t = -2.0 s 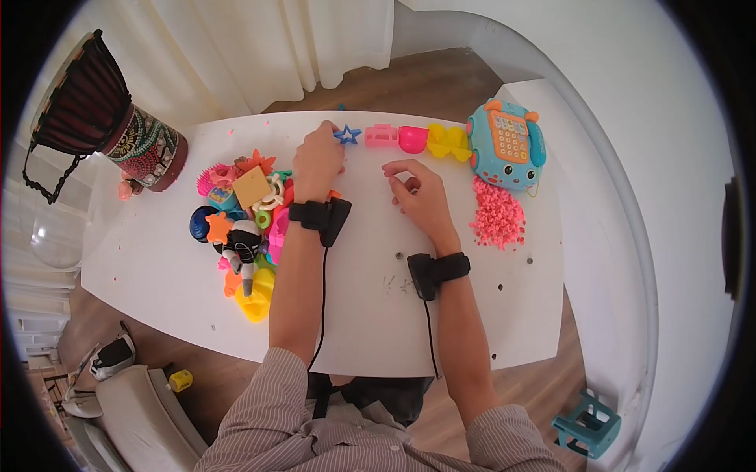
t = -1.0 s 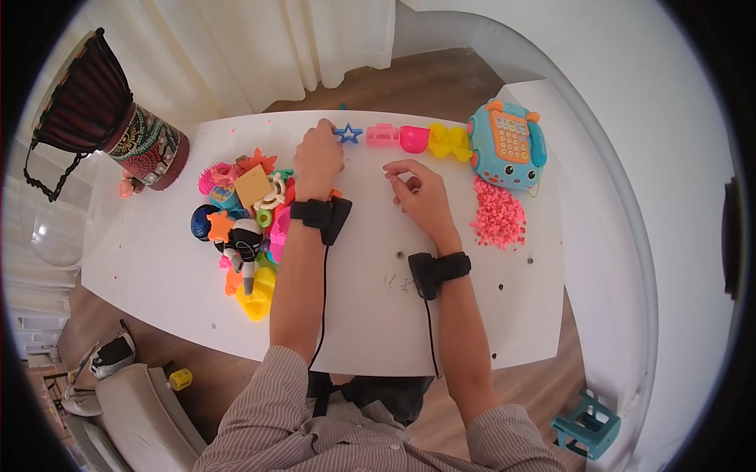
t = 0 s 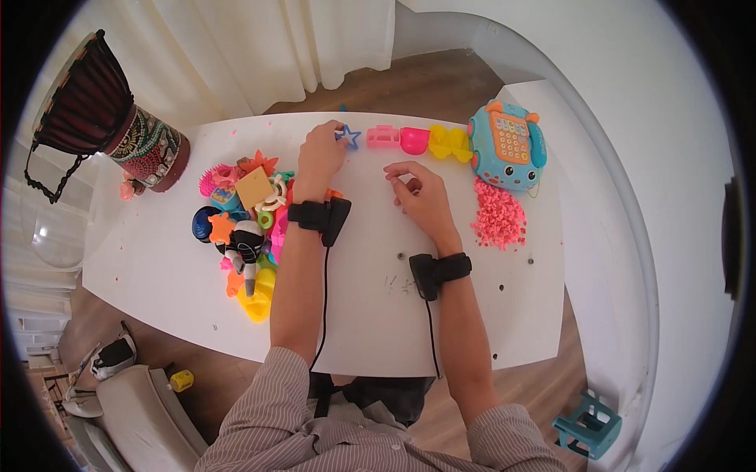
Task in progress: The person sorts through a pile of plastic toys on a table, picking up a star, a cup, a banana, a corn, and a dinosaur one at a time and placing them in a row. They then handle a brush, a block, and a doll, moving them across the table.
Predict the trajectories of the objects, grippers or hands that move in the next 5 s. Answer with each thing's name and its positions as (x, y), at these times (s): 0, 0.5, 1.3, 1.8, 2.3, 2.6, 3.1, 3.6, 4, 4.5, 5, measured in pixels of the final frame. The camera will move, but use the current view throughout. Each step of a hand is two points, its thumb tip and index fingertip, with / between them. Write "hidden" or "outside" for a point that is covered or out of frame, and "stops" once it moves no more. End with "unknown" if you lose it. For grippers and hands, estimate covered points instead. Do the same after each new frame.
left hand: (342, 139)/(338, 127) (340, 144)/(341, 126) (263, 170)/(262, 142) (252, 189)/(259, 162) (260, 184)/(268, 161) (258, 181)/(266, 161) (259, 174)/(271, 153) (280, 182)/(293, 155) (299, 183)/(313, 156) (310, 186)/(323, 159) (314, 189)/(327, 162)

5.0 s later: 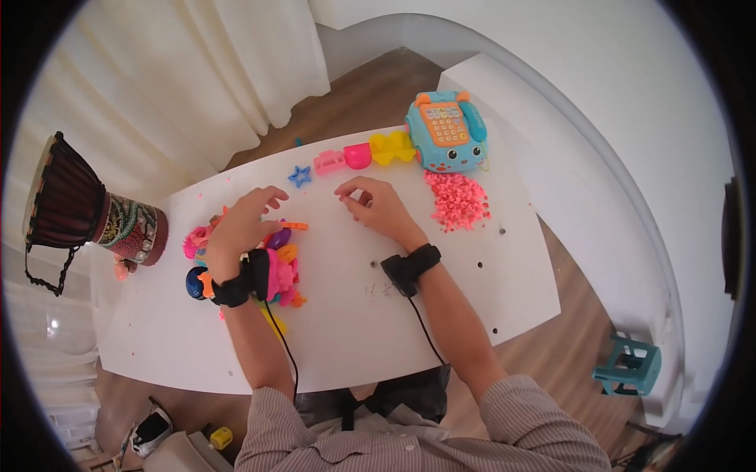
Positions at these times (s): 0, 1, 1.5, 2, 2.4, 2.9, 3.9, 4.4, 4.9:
flat orange toy with ring: (293, 225) (289, 218) (289, 201) (321, 202) (314, 184) (319, 190) (389, 193) (397, 193) (406, 193)
left hand: (277, 227)/(282, 200) (275, 212)/(280, 207) (280, 201)/(278, 192) (308, 195)/(310, 188) (311, 221)/(313, 195) (310, 223)/(319, 196) (381, 230)/(393, 200) (268, 237)/(268, 219) (290, 242)/(288, 227)
right hand: (346, 201)/(341, 194) (345, 202)/(340, 196) (344, 202)/(340, 196) (332, 218)/(326, 200) (333, 214)/(336, 213) (338, 205)/(338, 201) (406, 163)/(406, 159) (392, 167)/(394, 162) (367, 177)/(366, 172)

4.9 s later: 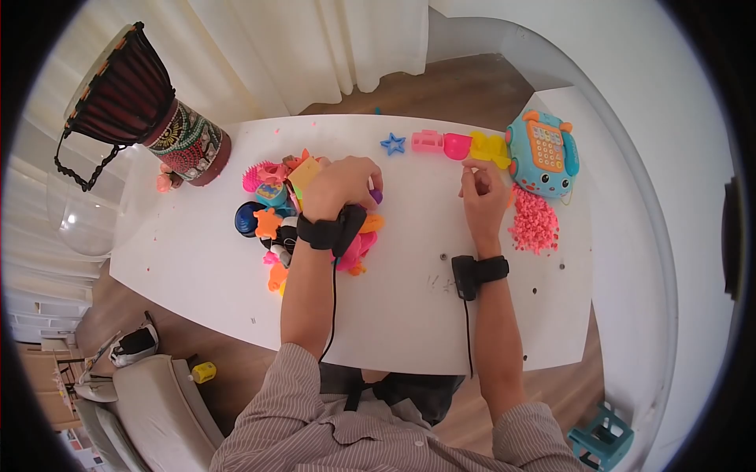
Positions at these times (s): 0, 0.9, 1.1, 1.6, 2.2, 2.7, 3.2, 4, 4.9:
red toy chili pepper: hidden hidden hidden (340, 201) (416, 209) (432, 199) (443, 196) (441, 210) (433, 217)
left hand: (368, 208)/(369, 192) (343, 191)/(359, 178) (342, 190)/(355, 174) (346, 187)/(354, 172) (407, 177)/(420, 175) (412, 165)/(418, 155) (422, 171)/(421, 159) (430, 212)/(430, 191) (410, 219)/(409, 203)
right hand: (465, 171)/(466, 165) (476, 168)/(475, 163) (476, 168)/(475, 163) (476, 169)/(475, 164) (471, 171)/(469, 165) (445, 213)/(437, 180) (455, 212)/(453, 201) (462, 210)/(454, 221) (457, 215)/(458, 200)

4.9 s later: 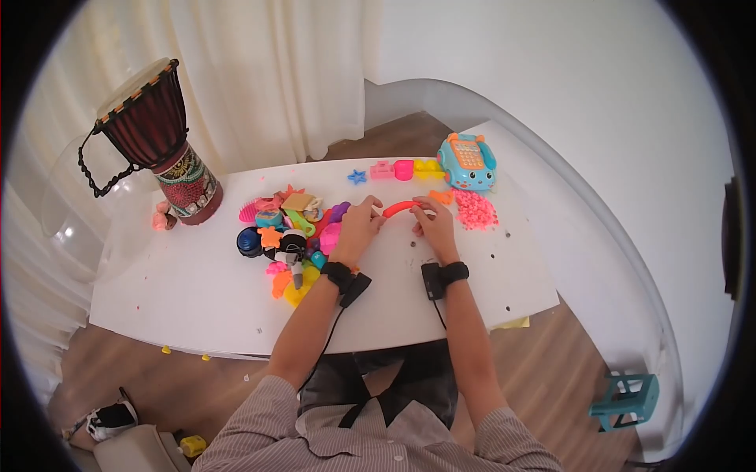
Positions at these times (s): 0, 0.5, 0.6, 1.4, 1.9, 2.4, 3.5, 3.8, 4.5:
red toy chili pepper: (399, 206) (391, 198) (397, 204) (445, 211) stops
yellow-orange toy corn: hidden hidden hidden hidden hidden hidden (361, 227) (373, 212) (400, 210)
left hand: (382, 218)/(379, 207) (372, 208)/(370, 200) (373, 211)/(373, 204) (380, 217)/(381, 211) (357, 210)/(365, 190) (355, 213)/(362, 196) (347, 199)/(357, 187) (368, 195)/(368, 189) (396, 220)/(395, 206)
right hand: (415, 209)/(413, 200) (416, 208)/(414, 201) (415, 209)/(414, 199) (449, 213)/(456, 204) (450, 217)/(455, 205) (391, 229)/(392, 211) (365, 232)/(365, 219) (379, 217)/(378, 213) (414, 201)/(406, 211)

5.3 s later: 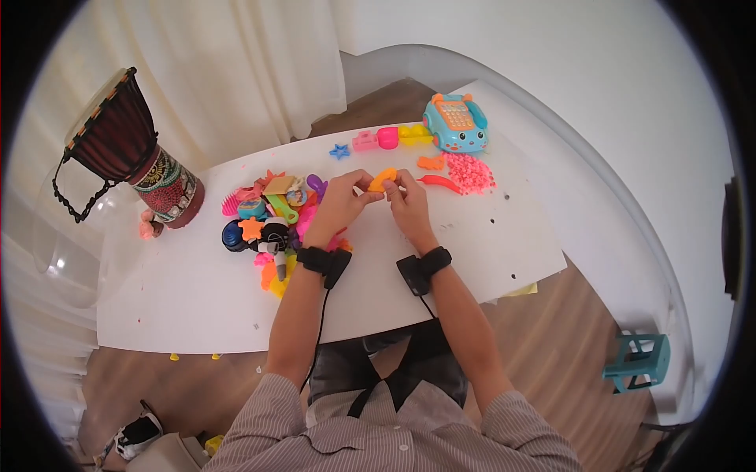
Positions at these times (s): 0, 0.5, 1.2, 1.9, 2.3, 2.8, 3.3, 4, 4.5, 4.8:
yellow-orange toy corn: (383, 181) (387, 176) (385, 172) (384, 171) (386, 172) (376, 179) (364, 176) (367, 178) (388, 173) (396, 168)
left hand: (381, 195)/(374, 185) (381, 189)/(381, 179) (375, 186)/(373, 185) (373, 184)/(370, 188) (372, 182)/(373, 185) (374, 188)/(374, 189) (374, 196)/(374, 197) (360, 196)/(361, 166) (365, 198)/(370, 167) (366, 197)/(372, 172)
right hand: (385, 180)/(388, 180) (383, 183)/(387, 181) (385, 184)/(392, 166) (381, 189)/(394, 155) (377, 191)/(395, 154) (383, 188)/(384, 177) (389, 189)/(384, 184) (378, 200)/(374, 174) (384, 201)/(379, 181) (387, 197)/(388, 173)

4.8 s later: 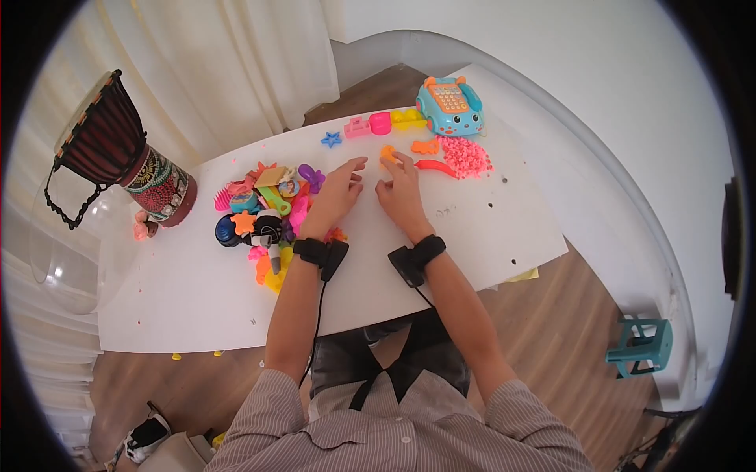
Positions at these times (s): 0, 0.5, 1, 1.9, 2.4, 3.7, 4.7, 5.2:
purple toy eggplant: (317, 181) (317, 181) (317, 181) (317, 181) (319, 183) (366, 180) (366, 174) (364, 173)
left hand: (359, 185)/(364, 158) (360, 186)/(367, 163) (361, 186)/(369, 167) (306, 181)/(305, 157) (312, 180)/(313, 174) (349, 169)/(360, 170) (351, 175)/(350, 174) (355, 183)/(349, 169)
right hand: (381, 183)/(381, 159) (374, 183)/(385, 160) (370, 181)/(384, 158) (379, 181)/(374, 173) (379, 184)/(373, 177) (374, 186)/(363, 164) (362, 180)/(363, 162) (369, 179)/(374, 161)

